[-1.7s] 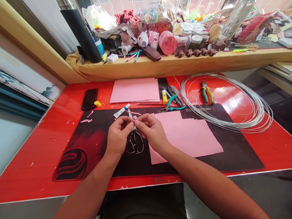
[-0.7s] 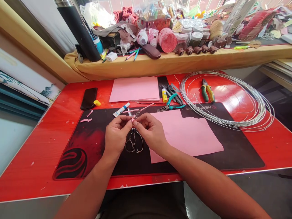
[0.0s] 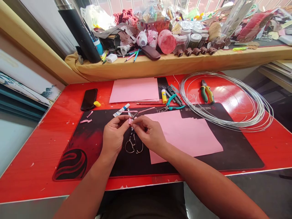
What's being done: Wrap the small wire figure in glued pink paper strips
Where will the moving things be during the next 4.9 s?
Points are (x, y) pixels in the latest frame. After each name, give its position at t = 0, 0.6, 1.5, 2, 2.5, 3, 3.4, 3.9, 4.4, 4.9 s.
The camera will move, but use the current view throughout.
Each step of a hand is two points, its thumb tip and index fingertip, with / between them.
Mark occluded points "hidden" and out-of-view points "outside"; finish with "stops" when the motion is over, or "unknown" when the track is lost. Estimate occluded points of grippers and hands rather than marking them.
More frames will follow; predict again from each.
small wire figure with pink paper wrapping: (135, 116) (135, 116) (136, 117) (136, 118) (136, 117) (130, 111) (134, 113) stops
left hand: (132, 119)/(130, 117) (133, 120)/(131, 118) (134, 122)/(134, 121) (139, 125)/(137, 121) (134, 120)/(134, 118) (127, 116)/(126, 114) (131, 118)/(130, 116) stops
right hand: (132, 126)/(131, 126) (139, 118)/(137, 120) (136, 121)/(136, 122) (137, 119)/(139, 121) (136, 120)/(137, 121) (133, 120)/(133, 123) (134, 119)/(135, 121) stops

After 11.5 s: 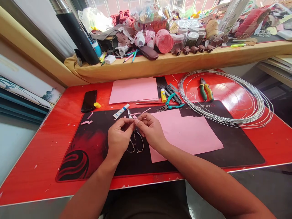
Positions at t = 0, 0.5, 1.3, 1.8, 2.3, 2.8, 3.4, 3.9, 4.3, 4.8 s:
right hand: (134, 120)/(139, 122) (132, 122)/(133, 124) (133, 119)/(135, 125) (134, 118)/(138, 124) (136, 116)/(140, 122) (134, 119)/(138, 124) (134, 118)/(138, 123) stops

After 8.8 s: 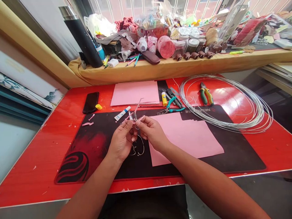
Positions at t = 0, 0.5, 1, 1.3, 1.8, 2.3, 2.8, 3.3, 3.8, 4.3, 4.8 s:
small wire figure with pink paper wrapping: (135, 117) (131, 118) (133, 118) (134, 118) (134, 118) (137, 115) (138, 116) (134, 121) (135, 121) (116, 117) (127, 119)
left hand: (133, 120)/(134, 122) (132, 121)/(130, 123) (134, 121)/(132, 124) (135, 122)/(133, 124) (135, 121)/(134, 123) (133, 121)/(138, 123) (124, 120)/(124, 116) (128, 123)/(135, 119) (129, 123)/(134, 121) (122, 117)/(119, 115) (130, 121)/(129, 119)
right hand: (135, 120)/(139, 125) (134, 122)/(135, 125) (133, 124)/(137, 125) (134, 124)/(138, 126) (135, 123)/(139, 125) (137, 120)/(142, 122) (137, 121)/(143, 123) (133, 126)/(139, 128) (131, 126)/(136, 129) (134, 122)/(136, 127) (134, 127)/(125, 125)

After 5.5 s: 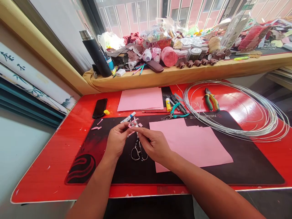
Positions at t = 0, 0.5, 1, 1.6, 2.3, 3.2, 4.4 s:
small wire figure with pink paper wrapping: (133, 124) (134, 125) (136, 126) (138, 126) (139, 125) (138, 126) (138, 128)
left hand: (136, 126)/(135, 124) (139, 128)/(137, 127) (138, 129)/(137, 128) (135, 129)/(137, 129) (139, 131)/(139, 125) (138, 128)/(136, 127) (136, 128)/(137, 130)
right hand: (140, 134)/(129, 129) (140, 133)/(129, 128) (139, 132)/(134, 130) (138, 132)/(138, 132) (140, 129)/(141, 130) (139, 128)/(142, 130) (138, 131)/(140, 132)

